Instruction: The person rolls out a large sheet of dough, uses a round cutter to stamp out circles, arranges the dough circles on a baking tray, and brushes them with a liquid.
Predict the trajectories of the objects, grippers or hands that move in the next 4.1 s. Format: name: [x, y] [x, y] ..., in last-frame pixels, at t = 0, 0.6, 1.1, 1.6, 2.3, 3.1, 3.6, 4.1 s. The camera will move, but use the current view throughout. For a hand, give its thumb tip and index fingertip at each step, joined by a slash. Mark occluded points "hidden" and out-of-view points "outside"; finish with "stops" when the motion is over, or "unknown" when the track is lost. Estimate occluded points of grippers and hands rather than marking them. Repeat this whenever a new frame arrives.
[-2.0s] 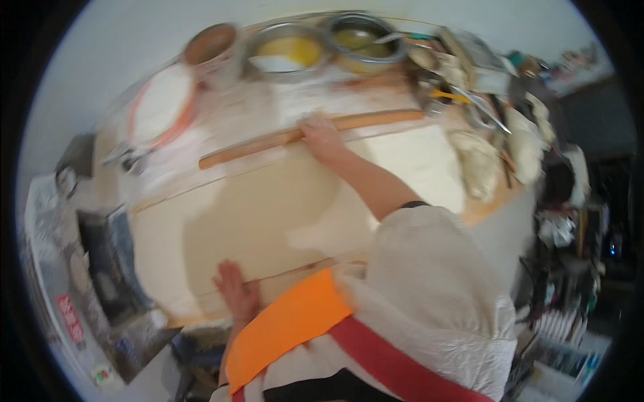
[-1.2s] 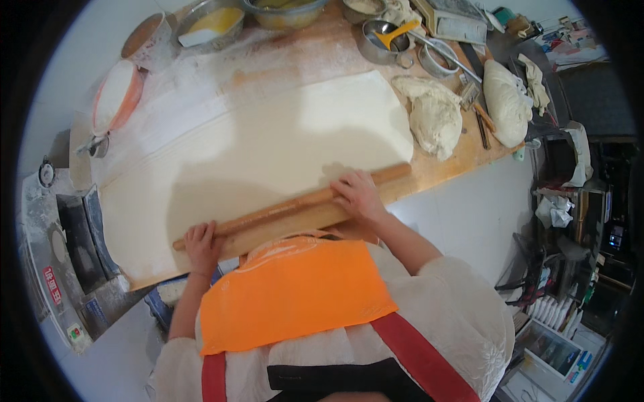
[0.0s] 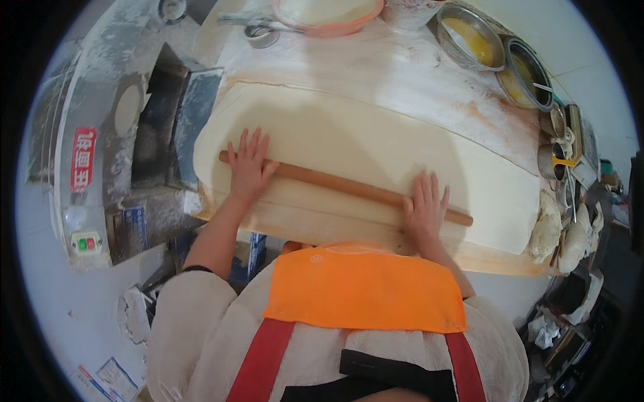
long wooden rolling pin: [347, 186] [427, 196] [439, 130] [464, 131] [462, 117] stops
spiked dough docker roller: [566, 227] [566, 227] [566, 227] [556, 238] [523, 183] [217, 144] [506, 191] [422, 181]
left hand: [275, 161]/[265, 135] [372, 210]/[388, 183] [447, 142]/[457, 120] [491, 149]/[494, 138] [347, 148]/[340, 127] [308, 207]/[292, 189] [250, 208]/[247, 214] [266, 205]/[261, 218]
right hand: [406, 198]/[419, 181] [455, 211]/[465, 196] [564, 192]/[571, 189] [550, 253]/[553, 253] [534, 196]/[533, 188] [237, 148]/[239, 147] [523, 201]/[519, 191] [446, 189]/[435, 180]

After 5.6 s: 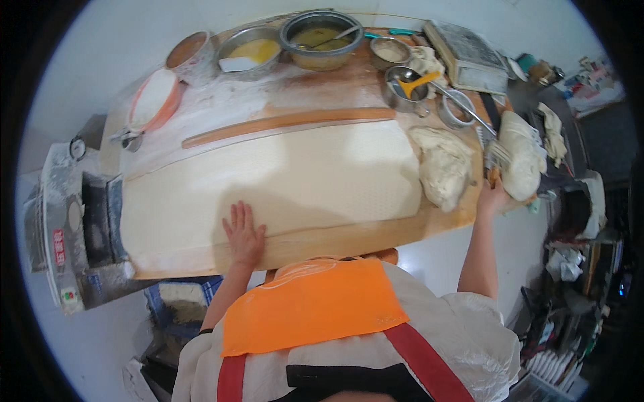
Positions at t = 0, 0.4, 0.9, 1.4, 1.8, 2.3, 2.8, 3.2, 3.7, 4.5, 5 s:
long wooden rolling pin: [287, 121] [280, 124] [266, 136] [205, 153] stops
spiked dough docker roller: [497, 156] [482, 139] stops
round metal cutter with bar handle: [131, 141] [131, 141] [131, 141] [131, 141] [138, 146] [170, 157] [378, 196] [424, 88] [383, 181] [345, 126] [291, 183]
left hand: [259, 229]/[245, 207] [244, 237]/[231, 217] [232, 248]/[218, 229] [184, 201]/[175, 190] [136, 142]/[140, 140] [177, 185]/[176, 188] [339, 230]/[340, 219] [395, 109]/[395, 95] [374, 185]/[365, 181] [338, 142]/[333, 142] [291, 197]/[287, 193]
right hand: [483, 179]/[489, 171] [384, 127]/[389, 113] [280, 134]/[277, 124] [212, 153]/[206, 142] [308, 197]/[309, 178] [435, 170]/[457, 156] [413, 191]/[426, 155] [433, 114]/[431, 82] [398, 178]/[389, 156] [362, 124]/[347, 112] [322, 179]/[310, 158]

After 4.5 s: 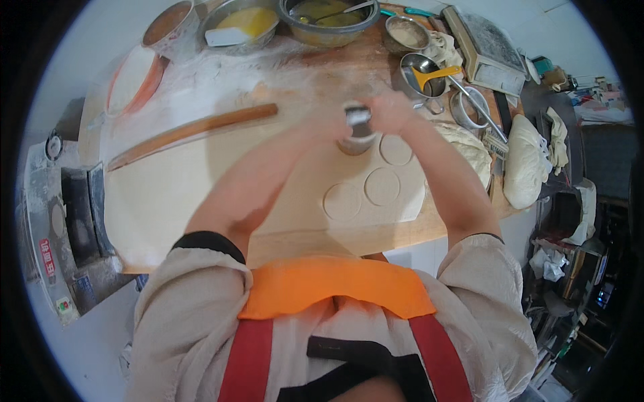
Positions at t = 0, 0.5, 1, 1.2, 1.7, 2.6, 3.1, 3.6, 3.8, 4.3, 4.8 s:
round metal cutter with bar handle: [357, 123] [293, 187] [272, 137] [244, 178] [207, 190] [171, 219] [168, 159] [138, 197] [142, 217] [123, 167] [130, 235]
left hand: [344, 135]/[338, 133] [289, 194]/[284, 187] [272, 149]/[268, 146] [251, 172]/[250, 169] [216, 198]/[216, 195] [182, 217]/[179, 214] [175, 167]/[176, 163] [147, 208]/[149, 206] [145, 220]/[147, 218] [129, 184]/[131, 181] [128, 233]/[130, 230]
right hand: [374, 118]/[359, 101] [325, 177]/[312, 152] [298, 128]/[283, 110] [282, 160]/[269, 137] [238, 173]/[225, 158] [198, 200]/[189, 182] [185, 141]/[173, 130] [153, 189]/[142, 173] [154, 200]/[146, 190] [135, 162]/[129, 152] [137, 216]/[130, 212]

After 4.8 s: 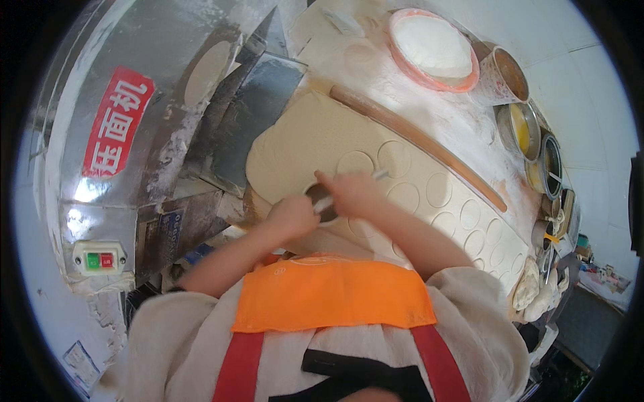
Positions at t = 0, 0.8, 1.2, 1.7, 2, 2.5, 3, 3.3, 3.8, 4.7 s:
large dough sheet: [402, 196] [402, 196] [398, 184] [435, 214] [460, 228] [462, 227] [480, 246] [485, 263] stops
round metal cutter with bar handle: [322, 203] [288, 150] [393, 77] [386, 74] stops
dough circle: hidden hidden hidden hidden hidden hidden hidden [466, 282] [365, 351] [297, 399]
dough circle: hidden hidden hidden hidden hidden hidden hidden [480, 226] [450, 319] outside
left hand: [311, 194]/[305, 188] [285, 166]/[276, 162] [263, 160]/[248, 154] [358, 218]/[366, 198] [331, 230]/[345, 213] [392, 255]/[404, 243] [443, 236]/[438, 226] [480, 232]/[480, 219] [458, 324]/[459, 316] outside
right hand: [342, 186]/[324, 168] [302, 137]/[285, 124] [397, 84]/[408, 76] [400, 197]/[391, 192] [561, 286]/[553, 291] [502, 264]/[507, 266] [481, 247]/[484, 245] [489, 302]/[489, 294] [376, 382]/[373, 379] outside/[278, 401]

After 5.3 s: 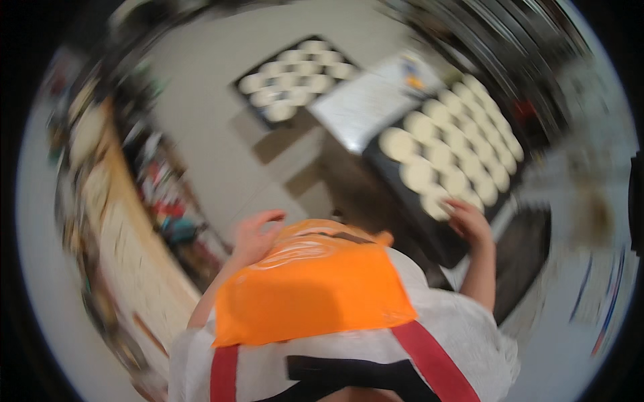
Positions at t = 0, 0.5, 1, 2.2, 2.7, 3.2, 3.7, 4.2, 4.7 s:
large dough sheet: [141, 271] [141, 271] [138, 284] [117, 238] [117, 179] [98, 198] [96, 199] [105, 187] [105, 179]
dough circle: hidden hidden hidden hidden [78, 255] [78, 255] [86, 249] [101, 256] [117, 185]
left hand: [278, 228]/[281, 216] [194, 311]/[182, 307] [190, 331]/[190, 332] [160, 289]/[150, 302] [169, 294]/[160, 304] [138, 262]/[131, 270] [138, 245]/[141, 240] [143, 259]/[147, 255] [134, 232]/[126, 238]
right hand: [452, 213]/[443, 204] [224, 234]/[218, 226] [162, 302]/[152, 310] [136, 248]/[127, 256] [78, 113]/[78, 114] [122, 229]/[113, 233] [128, 237]/[123, 240] [117, 144]/[119, 140] [158, 188]/[165, 187]

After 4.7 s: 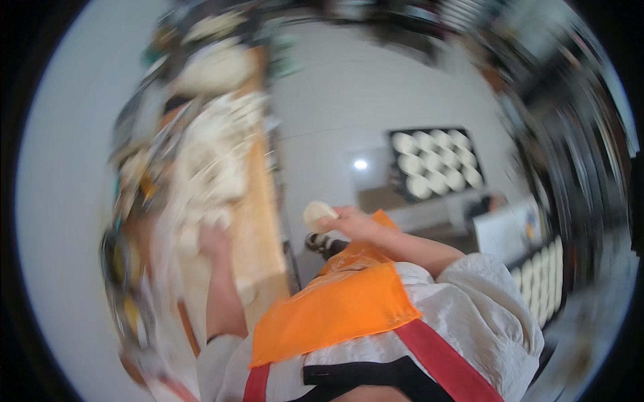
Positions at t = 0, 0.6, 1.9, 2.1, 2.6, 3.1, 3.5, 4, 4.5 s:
steel cup with handle: [152, 197] [152, 197] [152, 197] [152, 198] [170, 183] [445, 220] [525, 263] [538, 248] [535, 239]
yellow-handled pastry brush: [146, 189] [146, 189] [146, 189] [148, 190] [177, 176] [480, 240] [544, 306] [533, 347] [535, 329]
dough circle: [320, 216] [511, 347] hidden hidden [509, 346] stops
dough circle: [193, 237] [277, 178] hidden hidden [200, 214] hidden hidden hidden hidden
left hand: [219, 222]/[202, 221] [270, 170]/[272, 165] [178, 202]/[178, 203] [168, 181]/[170, 177] [181, 207]/[190, 210] [408, 232]/[398, 245] [499, 260]/[488, 268] [515, 237]/[507, 245] [514, 226]/[504, 230]
right hand: [322, 223]/[321, 221] [502, 348]/[502, 346] [433, 219]/[431, 209] [419, 225]/[418, 214] [369, 241]/[370, 219] [442, 260]/[454, 238] [537, 317]/[535, 315] [525, 350]/[525, 351] [535, 336]/[532, 336]

